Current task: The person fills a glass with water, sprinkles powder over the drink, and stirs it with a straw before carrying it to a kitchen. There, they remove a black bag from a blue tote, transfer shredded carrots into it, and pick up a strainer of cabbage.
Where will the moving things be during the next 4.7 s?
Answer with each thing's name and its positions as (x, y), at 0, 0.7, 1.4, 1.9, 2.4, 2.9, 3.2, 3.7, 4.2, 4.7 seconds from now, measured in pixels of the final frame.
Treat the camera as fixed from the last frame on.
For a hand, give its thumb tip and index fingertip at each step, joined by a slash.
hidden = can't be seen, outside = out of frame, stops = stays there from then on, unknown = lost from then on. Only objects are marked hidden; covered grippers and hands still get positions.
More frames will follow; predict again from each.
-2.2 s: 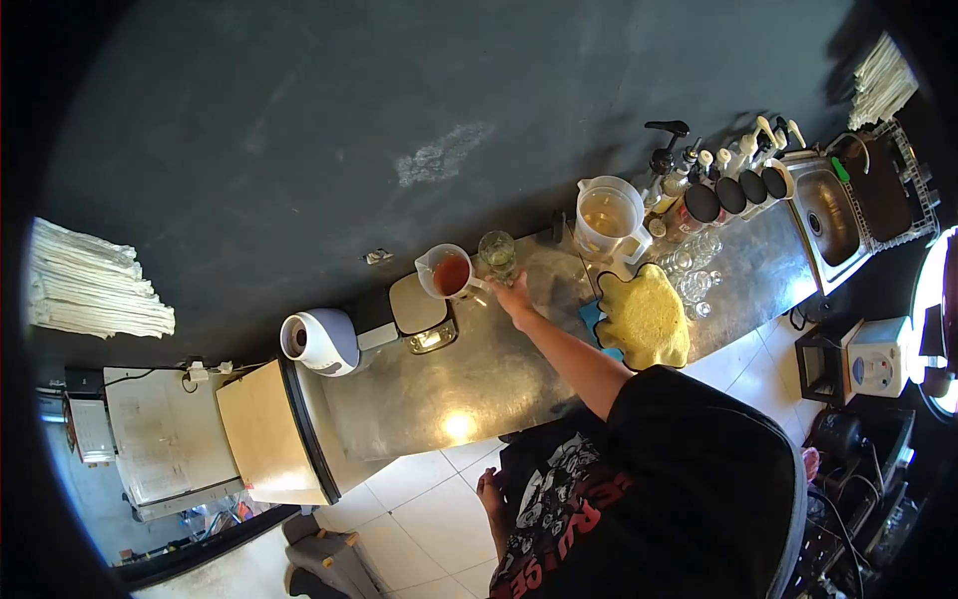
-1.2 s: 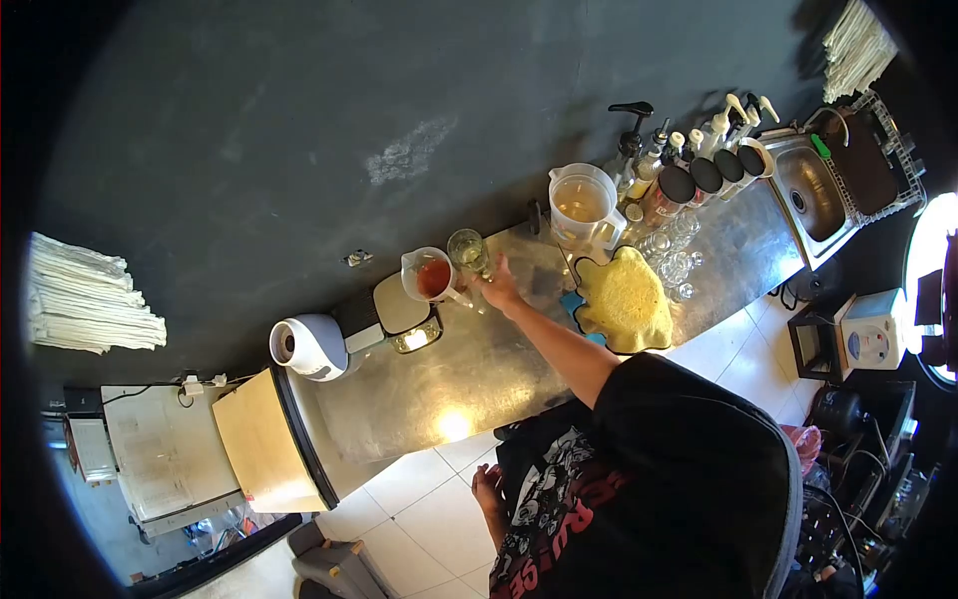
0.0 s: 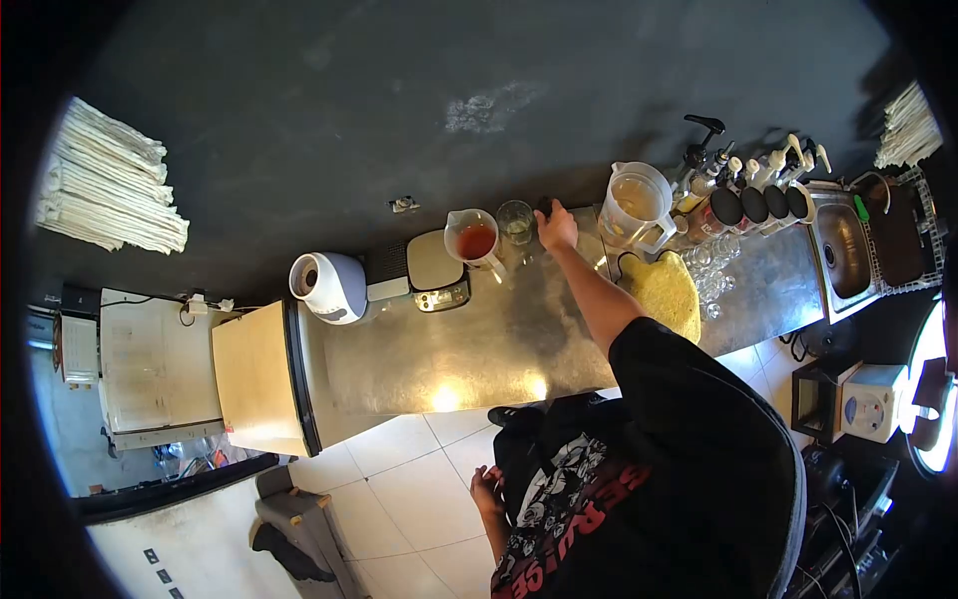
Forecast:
left hand: (475, 469)/(484, 467) (454, 492)/(465, 496) (321, 559)/(316, 558) (242, 517)/(245, 514) (205, 505)/(211, 504) (152, 461)/(153, 458) (160, 470)/(161, 469) (168, 487)/(169, 486) (170, 514)/(170, 511) (194, 550)/(193, 546)
right hand: (539, 211)/(552, 209) (548, 281)/(551, 265) (297, 551)/(309, 559) (225, 507)/(232, 512) (185, 477)/(189, 481) (155, 437)/(156, 438) (145, 426)/(147, 427) (163, 480)/(166, 481) (168, 502)/(170, 502) (192, 543)/(194, 543)

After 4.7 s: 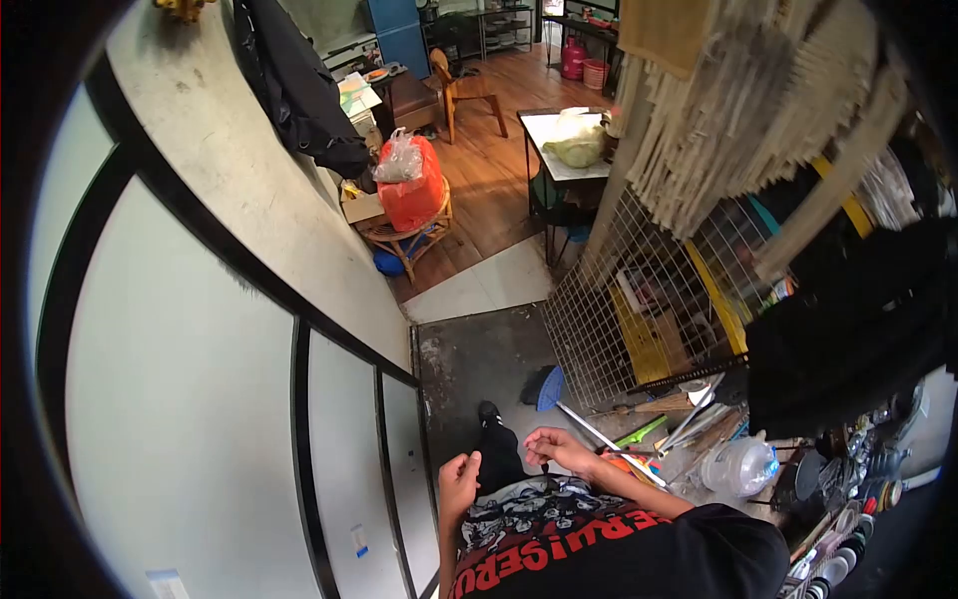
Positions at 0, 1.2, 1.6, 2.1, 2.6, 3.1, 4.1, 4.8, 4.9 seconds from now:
blue tote bag: (389, 262) (389, 262) (389, 262) (389, 262) (389, 262) (389, 262) (389, 262) (414, 241) (419, 228)
left hand: (476, 452)/(474, 474) (452, 154)/(453, 161) (444, 117)/(445, 121) (408, 153)/(403, 160) (426, 142)/(429, 143) (468, 124)/(471, 121) (466, 155)/(468, 159) stops
right hand: (532, 442)/(526, 445) (511, 127)/(509, 125) (485, 96)/(484, 93) (453, 78)/(451, 79) (427, 83)/(426, 86) (439, 105)/(440, 107) (426, 218)/(418, 222) (418, 232)/(411, 234) (426, 220)/(419, 223)

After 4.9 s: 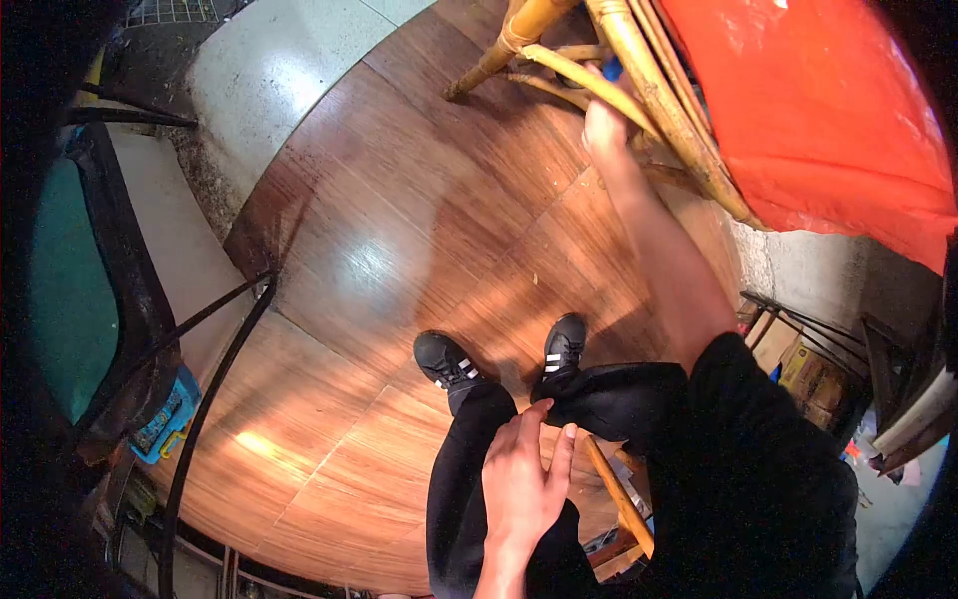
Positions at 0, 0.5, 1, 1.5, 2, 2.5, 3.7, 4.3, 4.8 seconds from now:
blue tote bag: (611, 69) (638, 167) (653, 498) hidden hidden hidden hidden hidden hidden
left hand: (571, 428)/(546, 408) (583, 405)/(558, 386) (591, 470)/(581, 434) unknown
right hand: (607, 68)/(620, 61) (660, 239)/(640, 248) outside unknown

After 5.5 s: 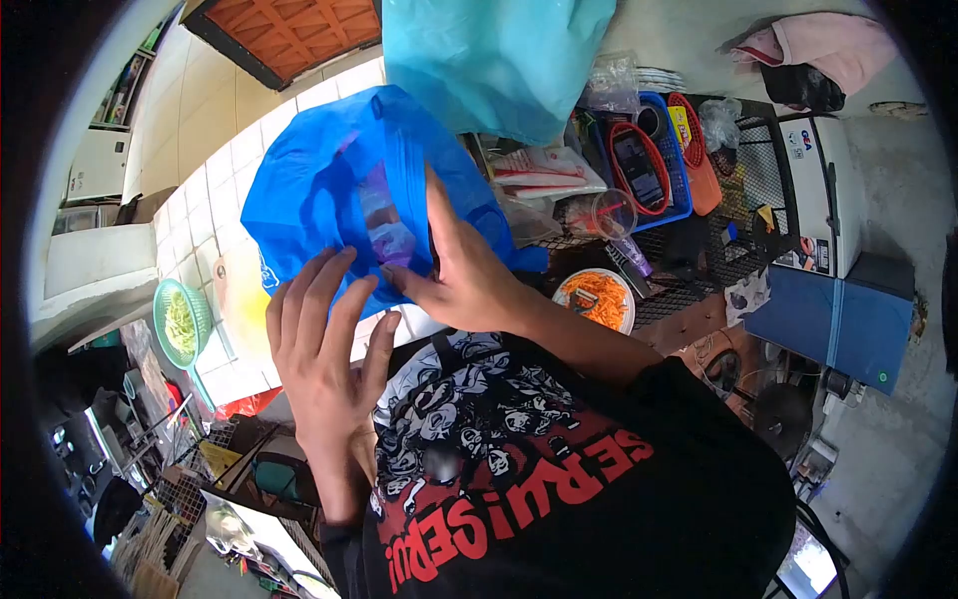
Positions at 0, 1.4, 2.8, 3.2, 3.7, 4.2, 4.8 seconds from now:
blue tote bag: (367, 202) (387, 217) (294, 274) (319, 288) (317, 290) (295, 286) (258, 293)
black plastic bag: hidden hidden hidden hidden hidden (302, 279) (254, 312)
crumpled clear plastic bag: (383, 217) (383, 217) (300, 290) (320, 317) hidden hidden hidden
left hand: (381, 312)/(363, 275) (381, 312)/(279, 238) (227, 361)/(227, 312) (191, 354)/(198, 330) (209, 366)/(187, 307) (199, 363)/(169, 300) (189, 328)/(165, 280)
right hand: (391, 273)/(421, 151) (411, 358)/(365, 331) (315, 253)/(291, 243) (367, 334)/(362, 325) (276, 310)/(272, 293) (254, 279)/(252, 267) (294, 280)/(270, 250)

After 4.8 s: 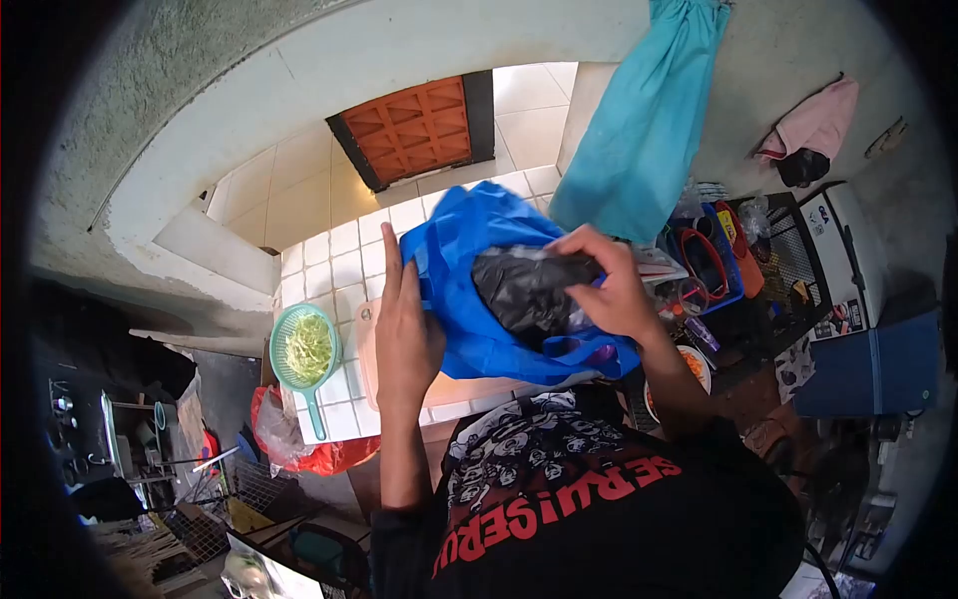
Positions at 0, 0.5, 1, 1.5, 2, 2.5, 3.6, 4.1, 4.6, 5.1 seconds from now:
blue tote bag: (501, 292) (497, 330) (520, 383) (520, 383) (520, 383) (520, 383) (500, 359) (496, 376) (414, 536) (369, 551)
black plastic bag: (527, 289) (544, 236) (481, 263) (491, 275) (396, 251) (388, 345) (323, 400) (422, 528) (409, 588) (427, 566)
left hand: (416, 308)/(416, 258) (403, 321)/(396, 279) (374, 271)/(373, 236) (379, 230)/(367, 193) (419, 268)/(399, 234) (306, 323)/(286, 301) (239, 428)/(231, 412) (383, 564)/(382, 562) (390, 595)/(371, 587) (407, 570)/(408, 569)
right hand: (569, 270)/(573, 241) (607, 175)/(596, 164) (554, 180)/(567, 164) (639, 206)/(633, 197) (430, 282)/(422, 257) (605, 383)/(615, 343) (544, 414)/(516, 366) (541, 357)/(505, 319) (441, 503)/(423, 483) (363, 535)/(351, 526)

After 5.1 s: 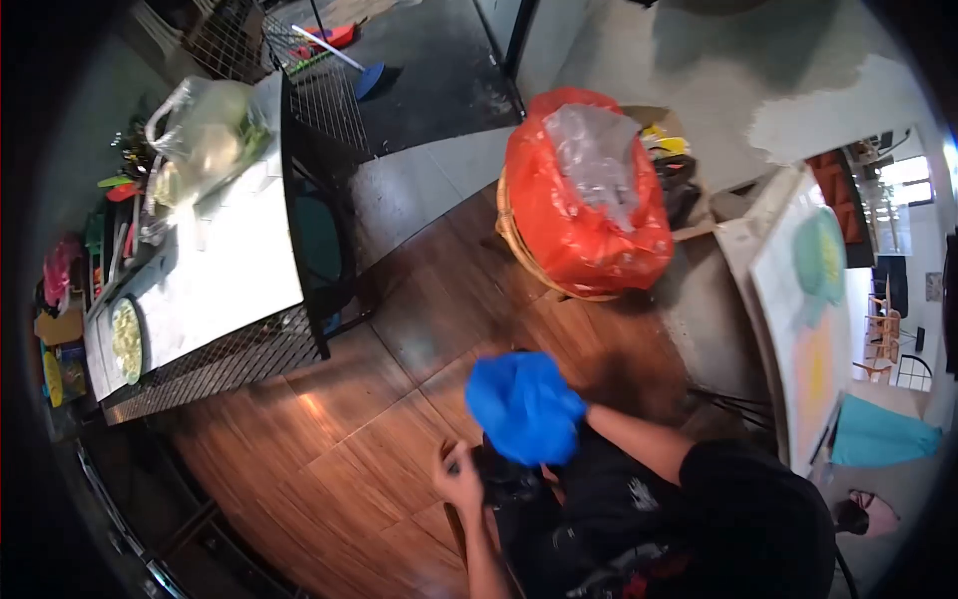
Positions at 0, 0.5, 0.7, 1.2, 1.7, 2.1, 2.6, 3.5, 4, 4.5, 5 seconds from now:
blue tote bag: (524, 407) (521, 255) (527, 230) hidden hidden hidden hidden hidden hidden hidden hidden
black plastic bag: (509, 479) (440, 472) (435, 459) (423, 447) (594, 441) (722, 443) (617, 390) (654, 478) (725, 469) (757, 535) (757, 525)
left hand: (462, 450)/(454, 444) (423, 474)/(424, 478) (425, 460)/(425, 465) (443, 454)/(424, 456) (530, 472)/(496, 492) (681, 454)/(660, 466) (554, 475)/(543, 459) (590, 453)/(571, 466) (731, 509)/(720, 506) (770, 521)/(768, 516) (764, 523)/(763, 514)
right hand: (520, 369)/(524, 339) (513, 260)/(518, 247) (530, 274)/(536, 262) (471, 407)/(462, 380) (649, 420)/(645, 400) (761, 411)/(771, 399) (675, 406)/(670, 393) (712, 487)/(731, 476) (668, 503)/(677, 488) (749, 540)/(745, 538) (740, 537)/(737, 539)

